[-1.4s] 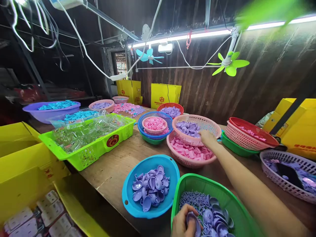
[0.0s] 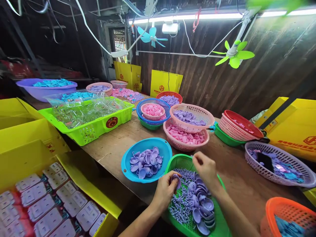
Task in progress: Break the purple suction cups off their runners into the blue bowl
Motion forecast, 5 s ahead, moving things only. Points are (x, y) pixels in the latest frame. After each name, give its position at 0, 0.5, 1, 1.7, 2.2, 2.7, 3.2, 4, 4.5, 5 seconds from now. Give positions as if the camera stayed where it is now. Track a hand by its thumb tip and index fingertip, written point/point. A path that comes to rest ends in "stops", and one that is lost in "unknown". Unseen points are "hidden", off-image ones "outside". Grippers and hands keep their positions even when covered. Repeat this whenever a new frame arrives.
purple suction cup: (176, 182) (156, 174) (161, 179) (169, 185) (176, 197) (167, 193) (148, 187) (148, 182) hidden hidden
left hand: (179, 179)/(182, 178) (159, 172)/(160, 169) (162, 174)/(167, 173) (171, 185)/(176, 180) (178, 198)/(181, 203) (170, 194)/(175, 196) (150, 186)/(155, 182) (148, 184)/(152, 178) (145, 166)/(147, 155) (158, 176)/(161, 166)
right hand: (194, 157)/(193, 161) (162, 154)/(160, 155) (170, 169)/(169, 174) (173, 186)/(172, 194) (179, 199)/(176, 208) (183, 205)/(178, 190) (157, 196)/(152, 179) (164, 194)/(161, 178) (187, 202)/(180, 188) (190, 192)/(188, 194)

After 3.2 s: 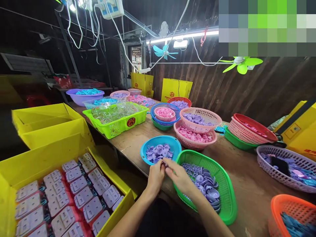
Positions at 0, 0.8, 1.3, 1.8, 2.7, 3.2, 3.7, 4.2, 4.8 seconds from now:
purple suction cup: hidden hidden hidden hidden (207, 184) (197, 181) (197, 178) (197, 168) (195, 169)
left hand: (165, 163)/(168, 162) (162, 164)/(166, 160) (159, 153)/(161, 145) (170, 160)/(173, 153) (201, 189)/(206, 188) (195, 183)/(202, 184) (196, 181)/(202, 181) (194, 168)/(197, 170) (193, 170)/(197, 171)
right hand: (170, 166)/(166, 156) (175, 168)/(173, 158) (193, 186)/(188, 175) (197, 178)/(195, 180) (213, 178)/(211, 177) (204, 178)/(198, 173) (201, 173)/(200, 178) (198, 171)/(198, 175) (197, 169)/(196, 174)

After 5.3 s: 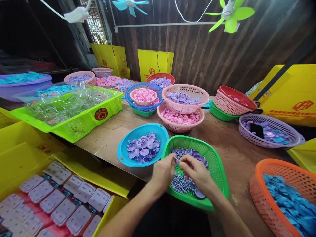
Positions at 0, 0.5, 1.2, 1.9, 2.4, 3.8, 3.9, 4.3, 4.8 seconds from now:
purple suction cup: hidden hidden hidden hidden (183, 167) (179, 163) (178, 164) (155, 142) hidden
left hand: (171, 158)/(174, 156) (182, 158)/(184, 154) (189, 165)/(190, 159) (183, 163)/(185, 160) (182, 165)/(187, 163) (177, 166)/(179, 162) (176, 166)/(178, 161) (156, 145)/(156, 141) (195, 170)/(199, 171)

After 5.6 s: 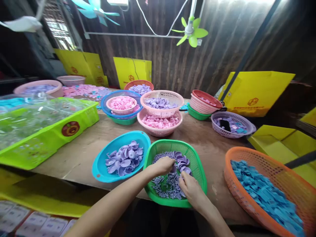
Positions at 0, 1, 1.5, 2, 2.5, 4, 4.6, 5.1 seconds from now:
purple suction cup: (174, 166) (169, 175) (167, 177) (168, 175) (129, 150) hidden hidden hidden
left hand: (173, 167)/(172, 167) (168, 171)/(172, 173) (166, 174)/(172, 174) (167, 175)/(171, 176) (132, 152)/(130, 145) (173, 166)/(178, 164) (173, 171)/(176, 173) (167, 174)/(174, 175)
right hand: (181, 177)/(181, 182) (182, 171)/(178, 170) (172, 173)/(168, 176) (172, 176)/(167, 181) (232, 175)/(237, 173) (177, 180)/(177, 183) (178, 173)/(176, 172) (170, 176)/(168, 175)

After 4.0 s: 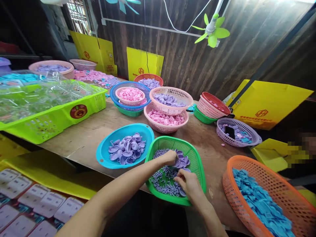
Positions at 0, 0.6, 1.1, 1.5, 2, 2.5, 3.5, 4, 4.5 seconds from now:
purple suction cup: hidden (175, 169) (170, 169) (169, 171) (141, 146) hidden hidden hidden hidden
purple suction cup: hidden hidden hidden hidden hidden hidden (182, 159) (178, 166) (174, 166)
left hand: (174, 163)/(179, 162) (175, 167)/(178, 170) (170, 169)/(176, 171) (167, 171)/(171, 174) (141, 151)/(143, 149) (174, 160)/(174, 158) (183, 155)/(183, 156) (176, 164)/(181, 167) (173, 165)/(178, 169)
right hand: (177, 177)/(177, 179) (181, 170)/(178, 169) (174, 171)/(171, 170) (172, 171)/(169, 174) (170, 170)/(166, 165) (173, 186)/(172, 190) (187, 170)/(185, 172) (182, 165)/(178, 165) (179, 166)/(176, 170)

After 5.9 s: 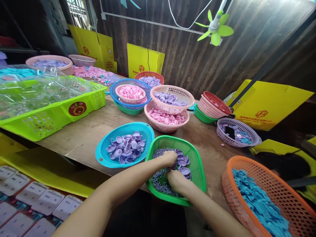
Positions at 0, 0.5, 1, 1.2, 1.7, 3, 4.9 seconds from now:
purple suction cup: hidden (171, 164) (173, 174) (171, 170) (169, 169) hidden hidden
left hand: (174, 164)/(176, 162) (172, 163)/(173, 166) (173, 172)/(174, 175) (170, 169)/(174, 173) (167, 169)/(169, 175) (180, 151)/(177, 149) (176, 157)/(179, 157)
right hand: (172, 177)/(167, 177) (182, 164)/(181, 166) (178, 170)/(177, 173) (177, 170)/(177, 173) (172, 170)/(172, 175) (175, 171)/(173, 169) (171, 96)/(177, 87)

